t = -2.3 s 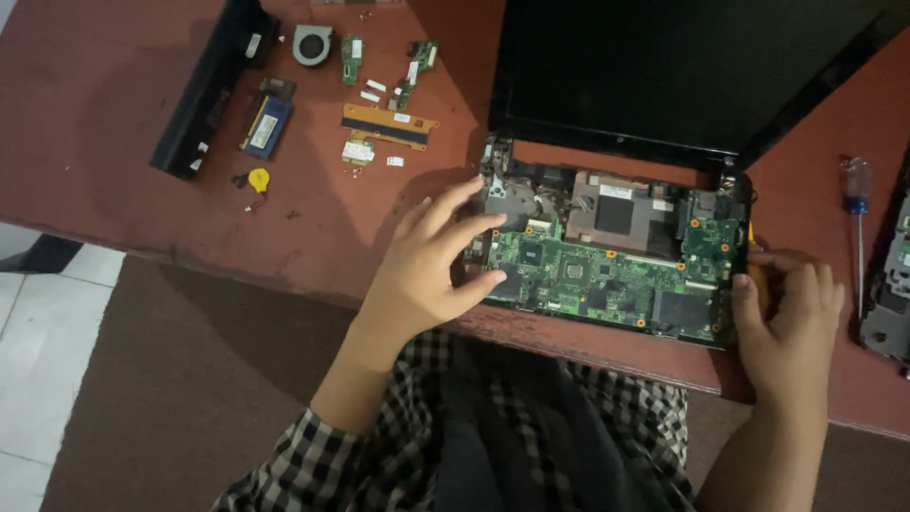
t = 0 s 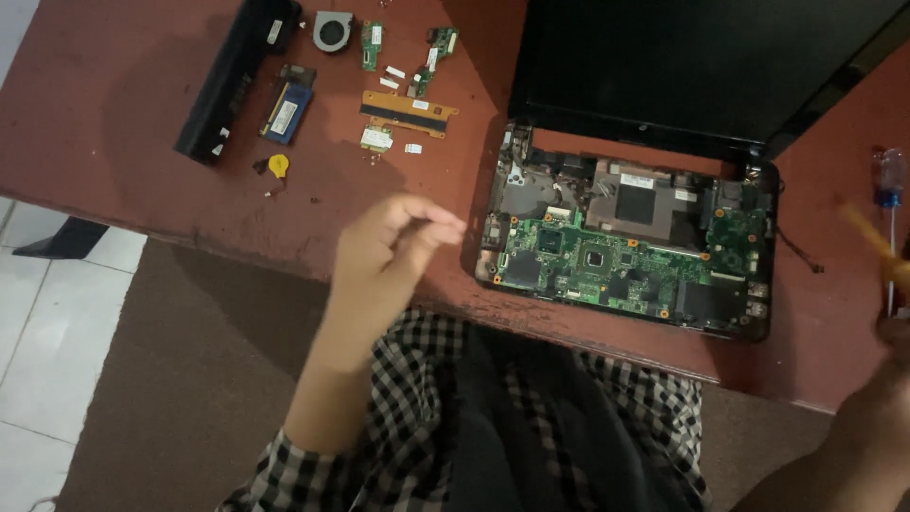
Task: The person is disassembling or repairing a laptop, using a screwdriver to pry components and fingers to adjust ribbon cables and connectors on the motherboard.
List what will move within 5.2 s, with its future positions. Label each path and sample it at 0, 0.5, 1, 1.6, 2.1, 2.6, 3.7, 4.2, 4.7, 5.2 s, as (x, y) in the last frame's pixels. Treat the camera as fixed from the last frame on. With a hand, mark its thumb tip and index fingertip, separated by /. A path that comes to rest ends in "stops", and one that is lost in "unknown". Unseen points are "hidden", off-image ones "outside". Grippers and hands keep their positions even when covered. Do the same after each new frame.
yellow screwdriver with red cap: (896, 267) (768, 388) (730, 401) (716, 401) (705, 367) (605, 278) (506, 246) (513, 243) (506, 241) (512, 271)
left hand: (450, 228)/(458, 224) (544, 281)/(538, 265) (556, 292)/(536, 272) (558, 283)/(537, 265) (553, 290)/(549, 225) (508, 294)/(504, 265) (508, 296)/(503, 266) (508, 296)/(511, 262) (513, 293)/(507, 263) (516, 282)/(505, 267)
right hand: (890, 325)/(876, 332) (849, 393)/(889, 416) (807, 432)/(773, 410) (763, 428)/(788, 431) (771, 414)/(787, 375) (635, 300)/(646, 268) (531, 249)/(496, 232) (533, 235)/(487, 187) (507, 245)/(478, 208) (481, 289)/(485, 260)

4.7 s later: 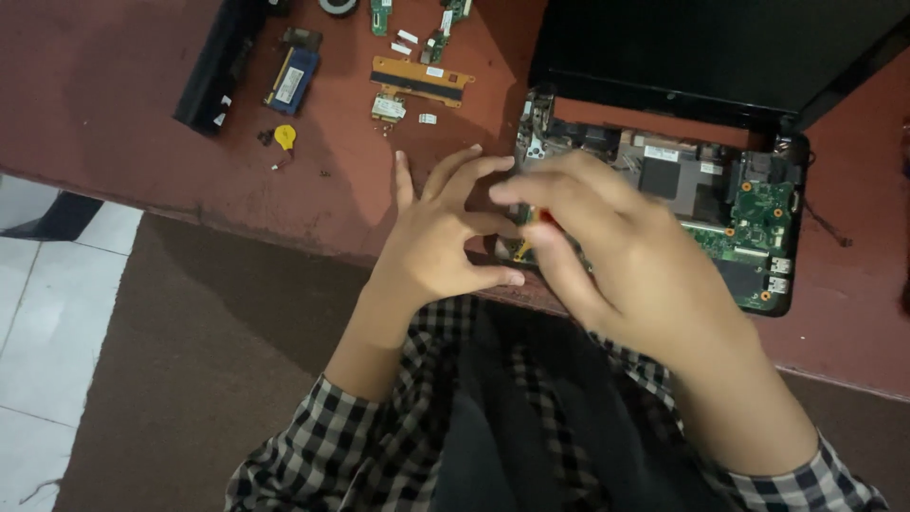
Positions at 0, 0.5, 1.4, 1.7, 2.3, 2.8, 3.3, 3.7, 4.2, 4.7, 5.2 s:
yellow screwdriver with red cap: (533, 228) (536, 259) (550, 227) (538, 240) (541, 236) (539, 240) (563, 241) (552, 238) (539, 234) (554, 231) (549, 213)
right hand: (534, 231)/(503, 192) (503, 278)/(508, 247) (544, 240)/(518, 207) (527, 257)/(512, 217) (561, 236)/(513, 194) (572, 234)/(509, 217) (515, 258)/(528, 230) (532, 265)/(521, 241) (559, 241)/(518, 183) (540, 239)/(523, 196) (533, 248)/(511, 235)

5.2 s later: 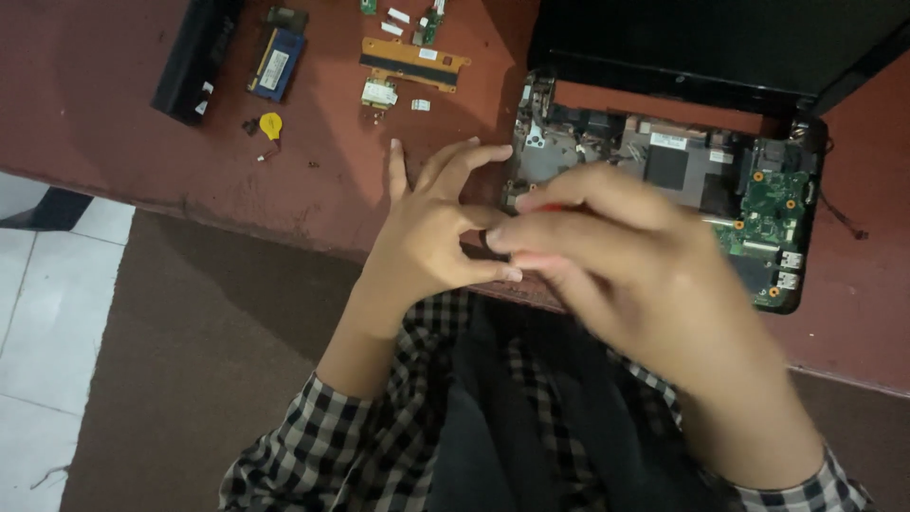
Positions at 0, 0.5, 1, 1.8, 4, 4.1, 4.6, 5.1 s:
yellow screwdriver with red cap: (543, 210) (555, 237) (575, 260) outside (797, 380) (807, 387) (816, 409) (802, 406)
tiny screw: hidden hidden hidden hidden (582, 322) (575, 318) (582, 312) (579, 303)
left hand: (526, 271)/(512, 245) (523, 278)/(514, 243) (495, 263)/(499, 191) (292, 174)/(301, 166) (576, 328)/(556, 322) (571, 327)/(544, 316) (579, 322)/(539, 307) (578, 310)/(530, 318)
right hand: (526, 248)/(501, 235) (505, 241)/(533, 225) (602, 269)/(585, 226) outside (842, 397)/(827, 376) (816, 435)/(860, 390) outside (884, 480)/(846, 470)

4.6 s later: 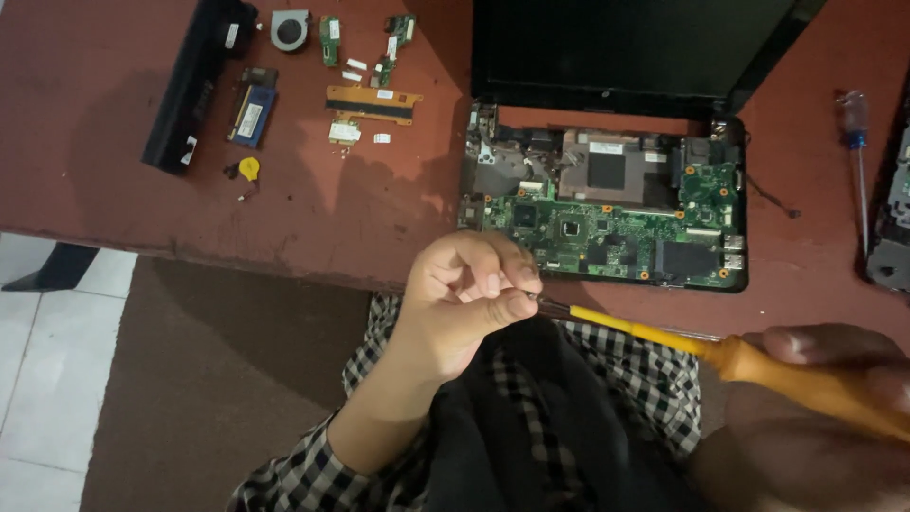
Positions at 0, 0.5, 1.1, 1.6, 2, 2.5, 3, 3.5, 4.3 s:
yellow screwdriver with red cap: (751, 364) (732, 359) (736, 345) (733, 309) (641, 185) (523, 159) (491, 156) (478, 157) (491, 151)
left hand: (531, 306)/(492, 294) (526, 293)/(482, 302) (530, 300)/(507, 286) (495, 230)/(491, 202) (500, 243)/(484, 227) (504, 253)/(479, 230) (504, 256)/(477, 229) (504, 261)/(479, 230) (510, 281)/(484, 230)
right hand: outside/(877, 363) (809, 416)/(768, 407) (891, 444)/(874, 369) (882, 409)/(855, 325) (710, 194)/(728, 177) (546, 153)/(557, 129) (495, 153)/(501, 131) (468, 160)/(457, 133) (487, 155)/(468, 121)

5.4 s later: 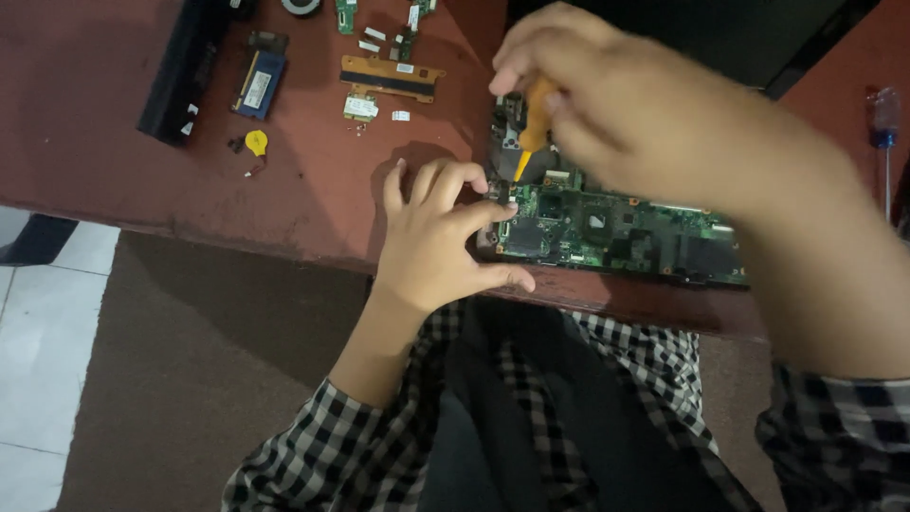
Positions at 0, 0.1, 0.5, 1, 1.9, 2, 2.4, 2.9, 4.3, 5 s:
yellow screwdriver with red cap: (535, 131) (538, 138) (540, 137) (526, 141) (528, 152) (527, 148) (536, 134) (525, 139) (541, 138) (519, 155)
right hand: (559, 110)/(507, 97) (543, 114)/(510, 113) (539, 96)/(536, 100) (490, 144)/(519, 125) (526, 137)/(489, 118) (510, 143)/(501, 132) (556, 117)/(502, 78) (504, 123)/(499, 101) (554, 108)/(508, 98) (525, 135)/(495, 121)

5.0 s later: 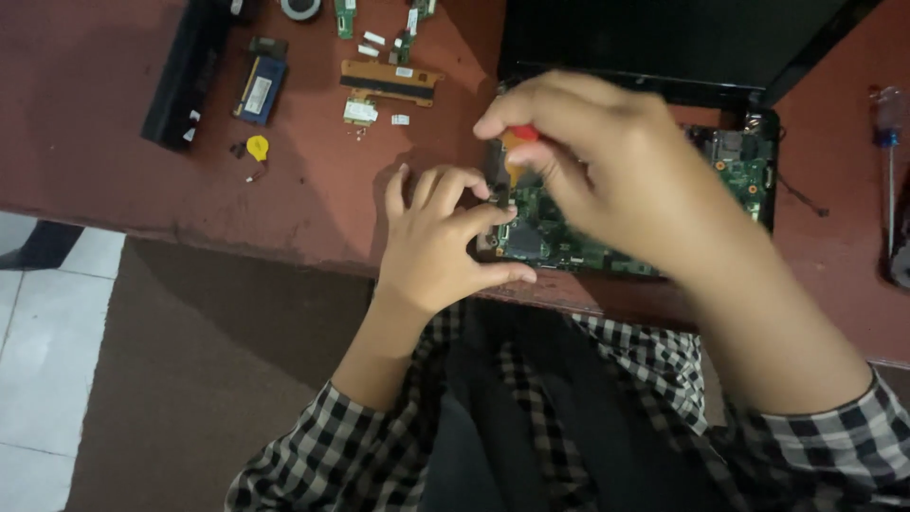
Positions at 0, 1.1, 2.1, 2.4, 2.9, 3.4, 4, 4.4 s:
yellow screwdriver with red cap: (516, 156) (823, 230) (803, 366) (795, 441) (743, 415) (717, 377) (831, 277) (785, 270)
tiny screw: hidden hidden hidden (607, 376) (610, 382) (555, 303) hidden hidden
left hand: (534, 274)/(508, 218) (282, 179)/(293, 174) (528, 307)/(519, 302) (610, 385)/(594, 371) (615, 393)/(568, 377) (628, 369)/(615, 309) (626, 286)/(634, 266) (625, 266)/(634, 264)
right hand: (522, 137)/(492, 123) (863, 261)/(855, 274) (882, 362)/(841, 350) outside/(889, 309) (778, 447)/(774, 404) (881, 349)/(860, 317) (902, 295)/outside (817, 299)/(820, 260)

